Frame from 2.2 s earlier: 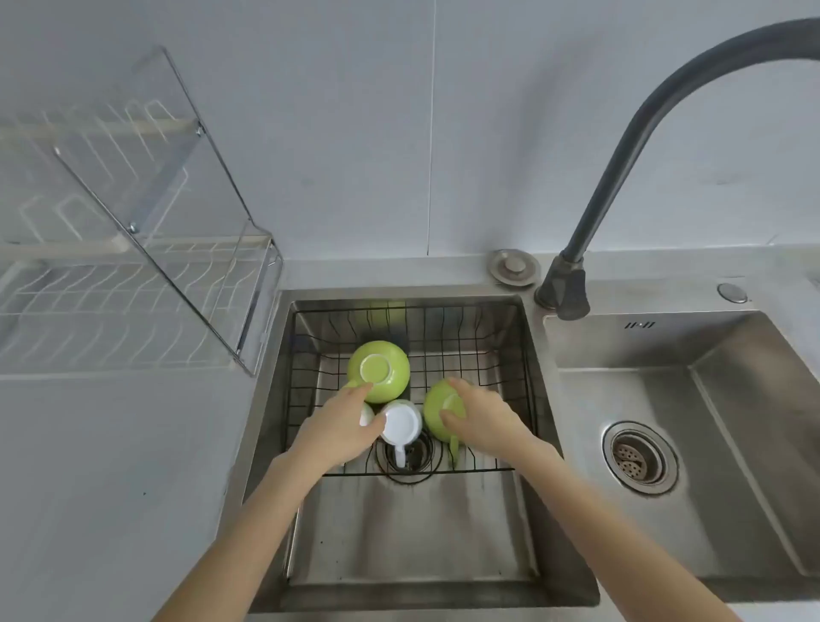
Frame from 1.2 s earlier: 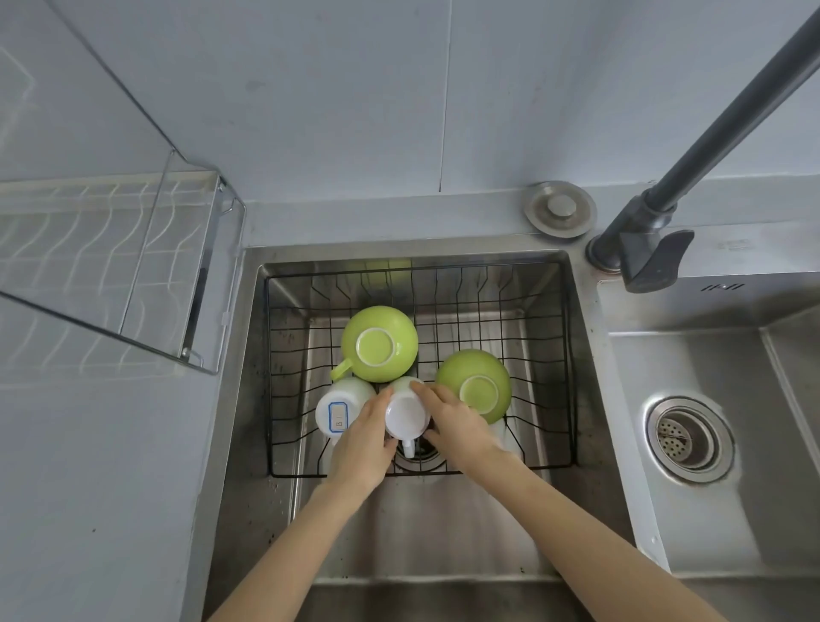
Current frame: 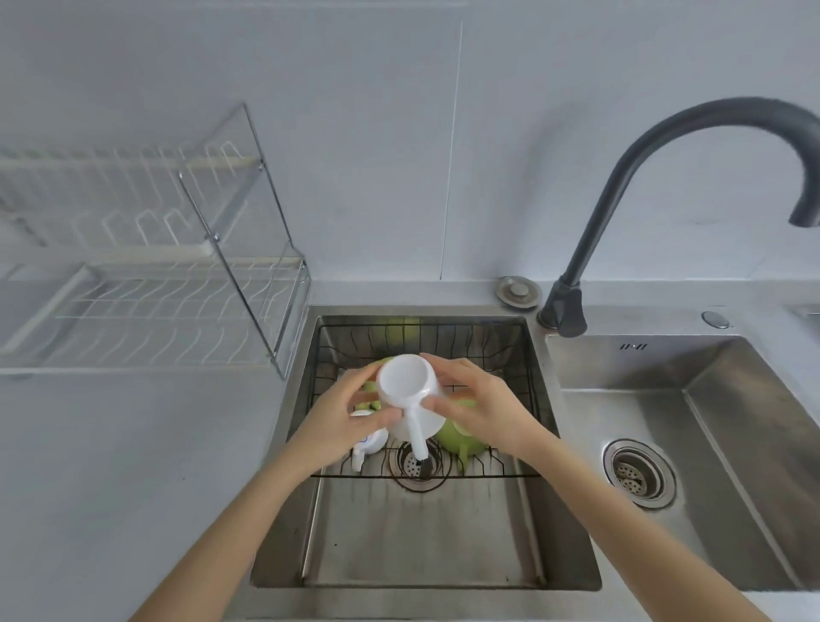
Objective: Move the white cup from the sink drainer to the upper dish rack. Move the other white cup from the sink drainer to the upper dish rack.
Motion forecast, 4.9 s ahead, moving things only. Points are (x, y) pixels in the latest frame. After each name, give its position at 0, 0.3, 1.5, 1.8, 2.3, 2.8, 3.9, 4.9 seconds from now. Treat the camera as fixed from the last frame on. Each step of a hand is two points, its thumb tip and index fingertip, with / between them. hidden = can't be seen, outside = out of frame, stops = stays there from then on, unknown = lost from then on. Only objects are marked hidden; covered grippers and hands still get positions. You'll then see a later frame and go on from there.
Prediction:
plain white mug: (411, 398) (347, 376) (27, 116) (136, 161) (167, 199) (170, 201) stops
left hand: (402, 409)/(403, 363) (339, 386)/(326, 337) outside/(33, 63) (110, 154)/(131, 123) (147, 196)/(165, 171) (140, 193)/(160, 160) (184, 263)/(216, 211) (349, 409)/(352, 388)
right hand: (422, 398)/(413, 351) (351, 392)/(349, 325) (35, 133)/(47, 41) (137, 170)/(137, 107) (168, 206)/(172, 153) (171, 201)/(177, 160) (278, 272)/(277, 206) (377, 415)/(385, 392)

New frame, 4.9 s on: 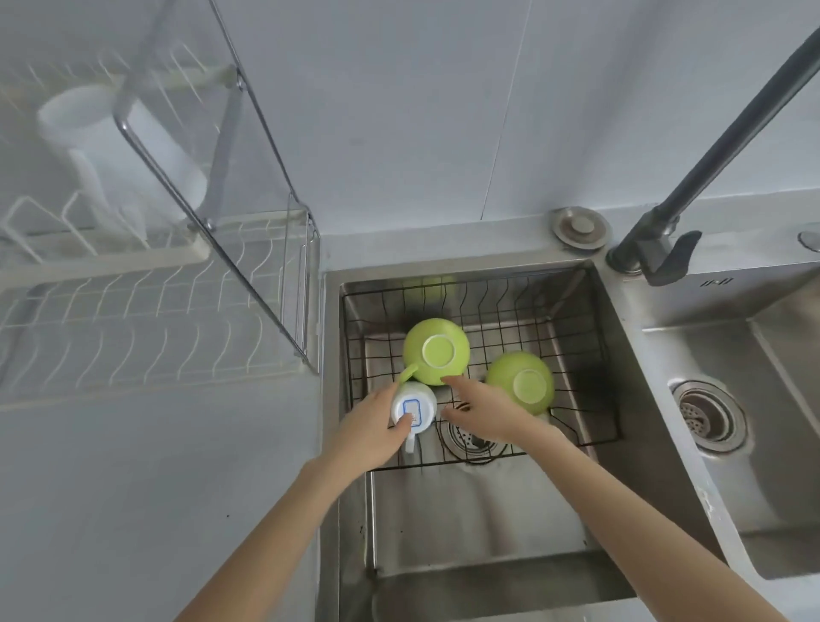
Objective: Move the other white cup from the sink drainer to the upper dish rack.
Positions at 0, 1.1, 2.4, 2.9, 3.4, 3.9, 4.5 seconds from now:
white mug with blue label: (413, 407) (425, 406) (254, 445) outside outside outside outside
left hand: (411, 408)/(405, 377) (422, 425)/(426, 390) (199, 594)/(147, 428) unknown
right hand: (441, 407)/(440, 373) (438, 397)/(433, 389) (256, 510)/(228, 348) outside outside outside outside

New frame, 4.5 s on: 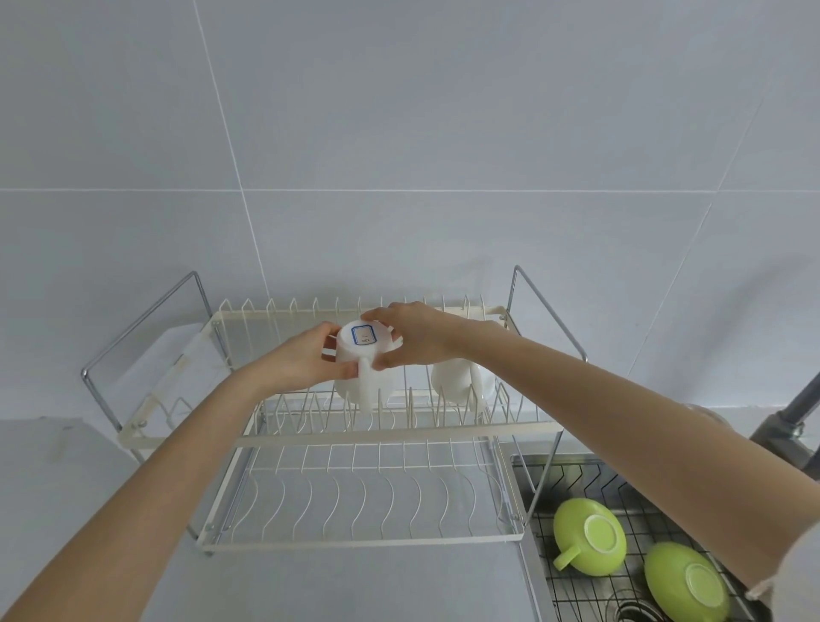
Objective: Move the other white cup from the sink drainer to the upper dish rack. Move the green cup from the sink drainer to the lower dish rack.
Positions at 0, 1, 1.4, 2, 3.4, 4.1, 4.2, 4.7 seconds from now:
wide green cup: (687, 583) (687, 583) (687, 583) (687, 583) (682, 577) (708, 570) (718, 571) (752, 620)
left hand: (367, 369)/(353, 339) (497, 338)/(478, 270) (691, 388)/(653, 321) (786, 480)/(735, 418) (694, 577)/(650, 559) (708, 568)/(665, 554) (719, 571)/(671, 554) outside/(688, 579)
right hand: (372, 363)/(362, 312) (570, 355)/(541, 292) (749, 398)/(701, 328) outside/(784, 416) (700, 569)/(689, 545) (723, 554)/(709, 527) (734, 554)/(718, 527) (774, 590)/(740, 559)

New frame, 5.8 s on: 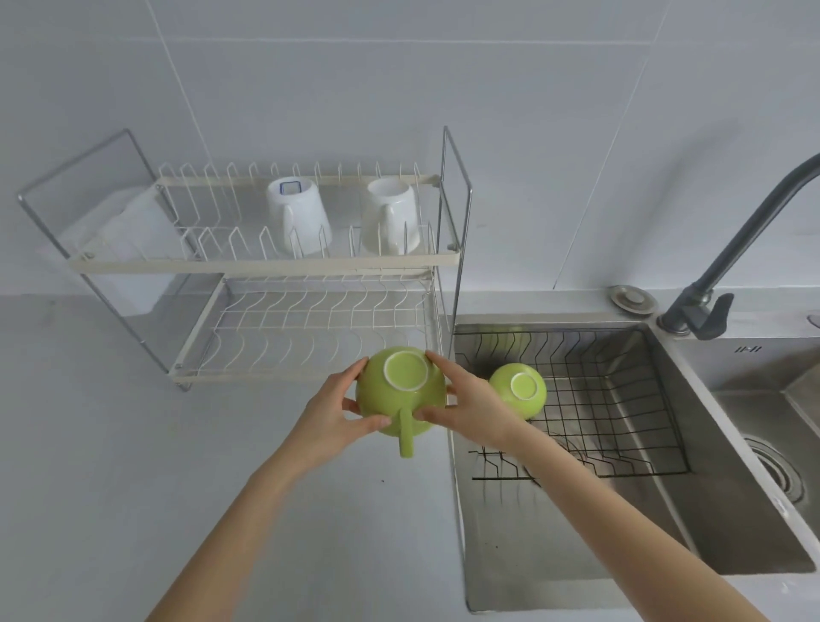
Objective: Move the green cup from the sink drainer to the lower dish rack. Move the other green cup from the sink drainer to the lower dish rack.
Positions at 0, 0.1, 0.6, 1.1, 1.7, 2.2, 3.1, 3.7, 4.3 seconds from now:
wide green cup: (401, 390) (392, 382) (379, 328) (383, 326) (391, 320) stops
left hand: (390, 418)/(367, 353) (380, 405)/(361, 343) (367, 349)/(357, 303) (374, 345)/(362, 306) (385, 332)/(376, 300) (379, 333)/(370, 294) (423, 400)/(419, 364) (538, 406)/(522, 373) (540, 379)/(526, 367)
right hand: (413, 413)/(425, 344) (402, 399)/(416, 336) (383, 336)/(400, 293) (387, 328)/(404, 297) (386, 324)/(409, 297) (380, 324)/(413, 292) (483, 409)/(497, 365) (591, 408)/(595, 377) (577, 397)/(579, 390)

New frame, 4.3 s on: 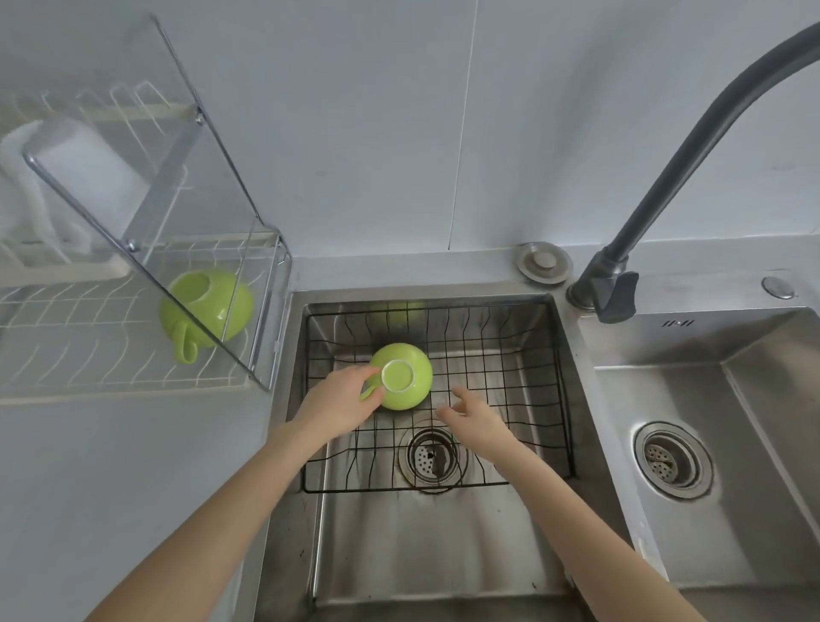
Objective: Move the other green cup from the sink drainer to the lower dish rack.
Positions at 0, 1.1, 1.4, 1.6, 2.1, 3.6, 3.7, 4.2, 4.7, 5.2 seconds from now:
wide green cup: (400, 376) (400, 376) (405, 377) (406, 385) (371, 436) (49, 412) (45, 394) (66, 331) (89, 318) (85, 318)
left hand: (387, 383)/(383, 361) (398, 364)/(386, 347) (399, 367)/(386, 348) (395, 380)/(381, 356) (355, 483)/(338, 390) (18, 454)/(14, 360) (20, 437)/(17, 347) (45, 363)/(42, 297) (70, 345)/(70, 293) (68, 346)/(69, 292)
right hand: (435, 403)/(453, 384) (408, 382)/(422, 384) (416, 383)/(432, 381) (417, 383)/(436, 378) (390, 415)/(405, 393) (43, 451)/(101, 358) (44, 435)/(100, 344) (63, 361)/(112, 291) (83, 345)/(128, 300) (86, 344)/(125, 298)

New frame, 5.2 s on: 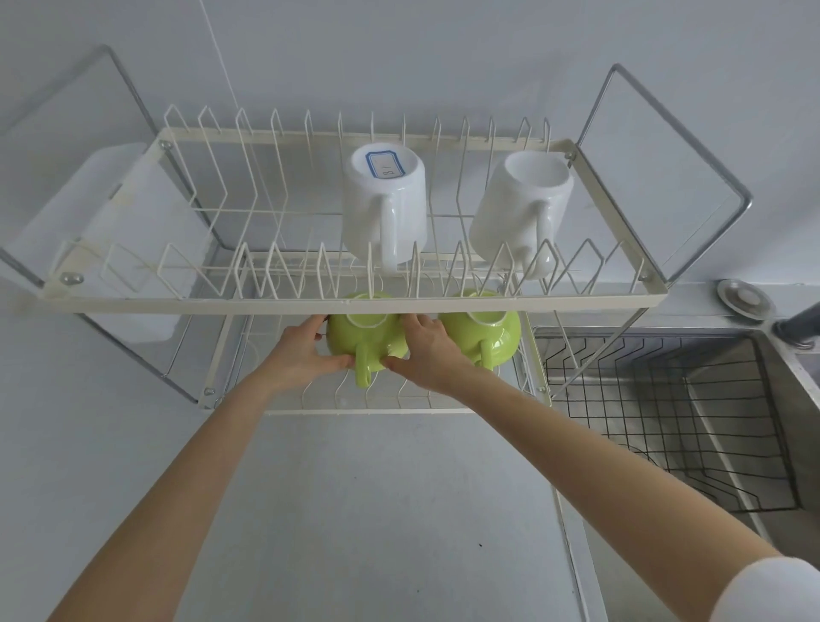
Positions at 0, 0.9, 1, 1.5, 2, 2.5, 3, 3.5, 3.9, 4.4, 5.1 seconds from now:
wide green cup: (479, 332) (473, 329) (470, 329) (470, 331) (468, 332) (477, 346) stops
wide green cup: (366, 332) (375, 334) (379, 336) (393, 333) (394, 333) (400, 348) (400, 350) (402, 350) (403, 358) stops
left hand: (360, 360)/(341, 304) (372, 347)/(353, 299) (379, 350)/(358, 301) (391, 346)/(366, 298) (390, 346)/(368, 297) (394, 363)/(370, 312) (397, 365)/(372, 315) (397, 366)/(378, 316) (402, 370)/(378, 321) (431, 412)/(408, 353) (502, 293)/(464, 218)
right hand: (383, 359)/(401, 314) (471, 348)/(501, 295) (467, 350)/(496, 298) (467, 351)/(495, 303) (468, 351)/(495, 304) (476, 368)/(502, 319) (478, 370)/(506, 317) (478, 370)/(509, 310) (479, 379)/(510, 309) (527, 441)/(536, 339) (638, 342)/(626, 211)

